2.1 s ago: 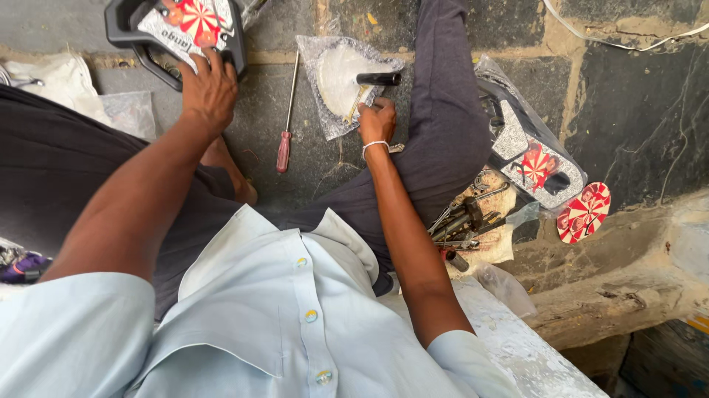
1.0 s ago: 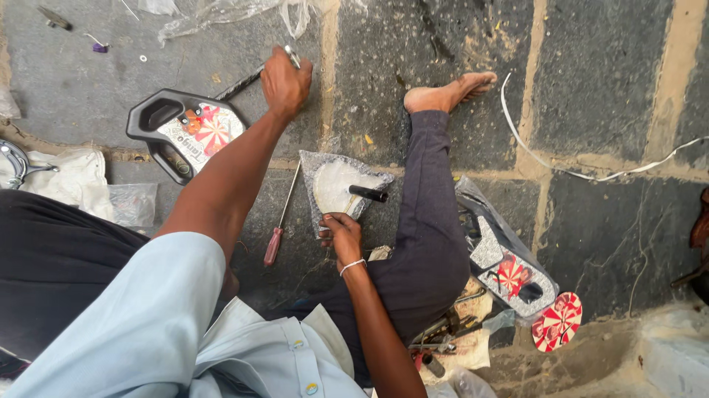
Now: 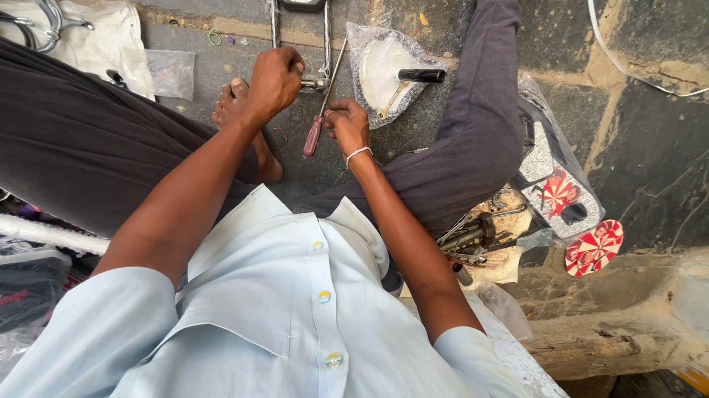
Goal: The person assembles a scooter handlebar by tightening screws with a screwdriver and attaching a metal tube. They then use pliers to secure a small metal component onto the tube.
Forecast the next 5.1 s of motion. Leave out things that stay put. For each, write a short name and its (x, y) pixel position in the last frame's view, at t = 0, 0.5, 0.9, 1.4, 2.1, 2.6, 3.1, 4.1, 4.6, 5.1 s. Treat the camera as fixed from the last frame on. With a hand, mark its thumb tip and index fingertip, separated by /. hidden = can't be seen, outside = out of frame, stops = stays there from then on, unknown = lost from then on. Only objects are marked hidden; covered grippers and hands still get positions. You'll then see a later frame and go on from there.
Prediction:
black Tango backrest with metal U-frame: (326, 39) (324, 40) (325, 44) (318, 44) (325, 41) (327, 32) (326, 40) (320, 58) stops
left hand: (297, 64)/(299, 66) (304, 71)/(306, 73) (304, 70)/(306, 74) (297, 70)/(301, 72) (293, 78)/(292, 63) (299, 84)/(295, 60) (297, 97)/(302, 79) (299, 85)/(298, 86) (297, 78)/(296, 77) (305, 91)/(303, 93)
right hand: (329, 113)/(331, 105) (321, 102)/(326, 98) (310, 95)/(311, 85) (303, 139)/(307, 135) (325, 69)/(335, 56) (320, 71)/(322, 47) (316, 77)/(323, 58) (309, 103)/(313, 93) (319, 102)/(317, 91) (317, 96)/(317, 91)

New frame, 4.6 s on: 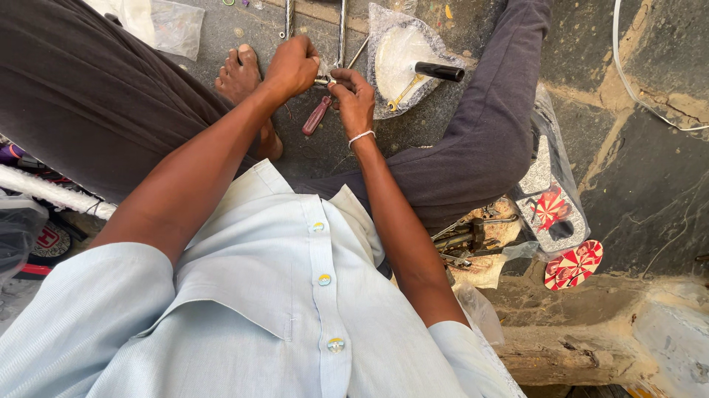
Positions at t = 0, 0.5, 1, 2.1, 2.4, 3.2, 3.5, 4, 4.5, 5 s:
left hand: (314, 56)/(312, 55) (321, 72)/(318, 73) (294, 70)/(296, 75) (316, 59)/(315, 62) (326, 61)/(324, 68) (331, 62)/(334, 60) (296, 56)/(305, 54) (316, 55)/(314, 61) (275, 39)/(266, 41) (309, 56)/(310, 80)
right hand: (334, 86)/(333, 73) (332, 79)/(332, 73) (327, 78)/(327, 74) (324, 75)/(320, 79) (336, 87)/(327, 89) (336, 80)/(334, 78) (338, 85)/(340, 78) (332, 82)/(335, 67) (348, 75)/(347, 76) (338, 63)/(334, 82)

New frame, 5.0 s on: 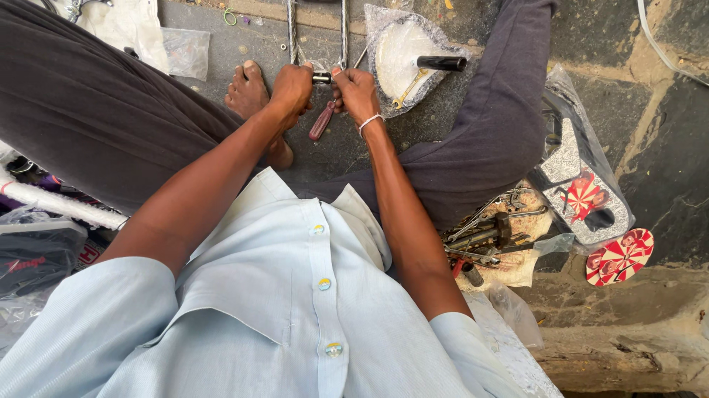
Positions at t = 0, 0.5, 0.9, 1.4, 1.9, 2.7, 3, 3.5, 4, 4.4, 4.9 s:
black Tango backrest with metal U-frame: (345, 39) (343, 36) (342, 39) (313, 45) (315, 46) (299, 28) (301, 26) (304, 17) (328, 15) (324, 6) (326, 0)
long offset ring spanner: hidden hidden hidden hidden hidden (472, 171) (472, 171) (458, 158) (356, 78) (338, 75) (343, 58)
left hand: (306, 65)/(310, 88) (306, 60)/(308, 82) (298, 51)/(306, 91) (282, 29)/(270, 57) (287, 36)/(285, 39) (259, 25)/(256, 42) (260, 17)/(257, 40) (271, 6)/(261, 36) (304, 18)/(295, 21) (308, 28)/(307, 35) (311, 28)/(308, 35)
right hand: (334, 68)/(333, 88) (333, 65)/(330, 86) (355, 73)/(356, 79) (489, 195)/(493, 200) (498, 200)/(494, 199) (503, 241)/(502, 242) (454, 225)/(452, 224) (460, 163)/(462, 159) (359, 116)/(355, 99) (337, 93)/(338, 95) (342, 65)/(345, 72)

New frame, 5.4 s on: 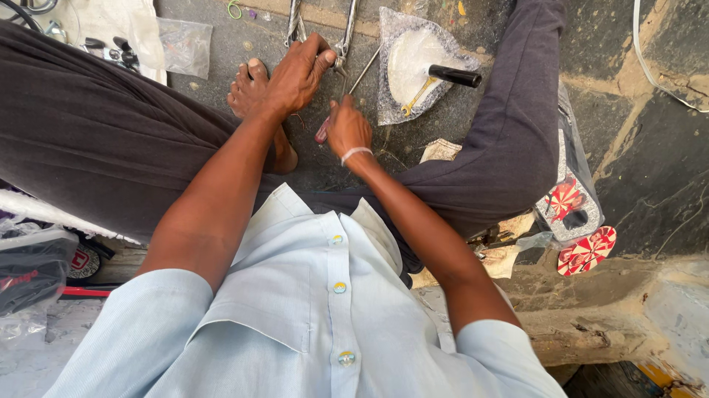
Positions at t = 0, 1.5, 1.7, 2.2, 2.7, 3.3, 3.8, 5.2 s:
black Tango backrest with metal U-frame: (349, 28) (348, 24) (346, 22) (349, 19) (347, 15) (355, 17) (351, 15) (320, 36)
long offset ring spanner: (341, 102) (338, 97) (345, 113) (370, 88) (341, 114) (360, 136) stops
left hand: (334, 54)/(325, 58) (329, 49)/(318, 50) (330, 47)/(319, 47) (332, 50)/(323, 52) (331, 48)/(321, 51) (314, 39)/(309, 57) (310, 35)/(307, 57) (327, 67)/(289, 45)
right hand: (335, 101)/(342, 108) (332, 89)/(339, 92) (344, 94)/(352, 97) (353, 72)/(358, 82) (337, 101)/(345, 110) (341, 56)/(342, 56) (339, 55)/(335, 58) (358, 112)/(361, 104)

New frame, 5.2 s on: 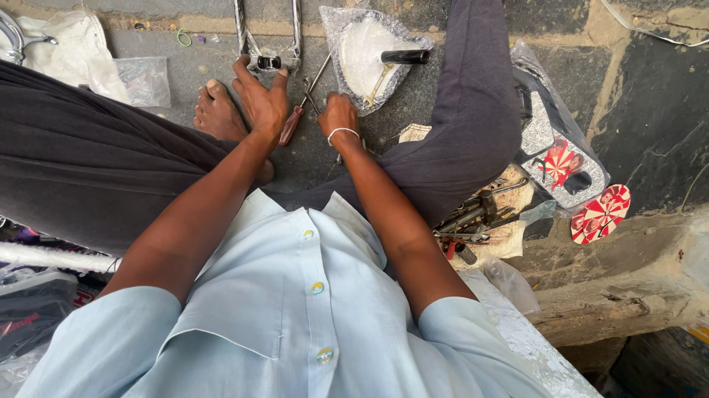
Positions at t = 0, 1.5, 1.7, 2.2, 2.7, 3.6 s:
black Tango backrest with metal U-frame: (271, 44) (226, 52) (226, 69) (229, 61) (233, 83) (236, 70)
bubble-wrapped white seat with black post: (371, 57) (367, 66) (348, 60) (319, 17) (277, 17) outside
left hand: (284, 72)/(244, 58) (235, 7)/outside (248, 30)/outside (209, 5)/outside (195, 18)/(180, 17) (231, 20)/outside
right hand: (329, 113)/(331, 104) (400, 77)/(404, 44) (372, 96)/(386, 67) (356, 68)/(372, 43) (315, 54)/outside (306, 30)/outside

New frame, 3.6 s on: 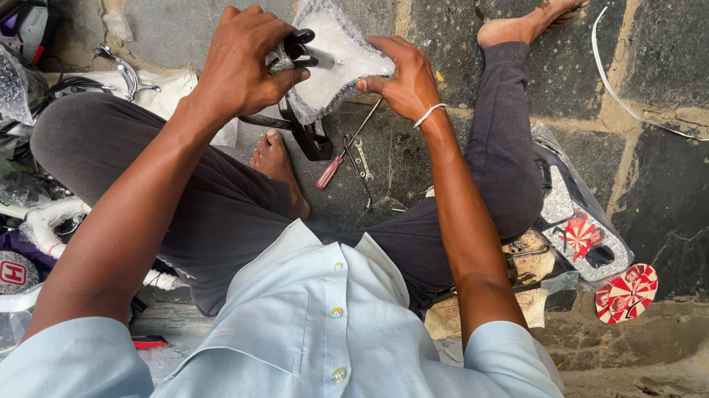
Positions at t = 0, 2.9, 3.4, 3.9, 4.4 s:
black Tango backrest with metal U-frame: (297, 116) (369, 93) (368, 101) (366, 100) (372, 95)
bubble-wrapped white seat with black post: (332, 64) (368, 127) (362, 133) (356, 133) (371, 125)
left hand: (300, 79)/(290, 41) (370, 118)/(351, 90) (368, 121)/(349, 99) (370, 121)/(356, 95) (367, 120)/(349, 96)

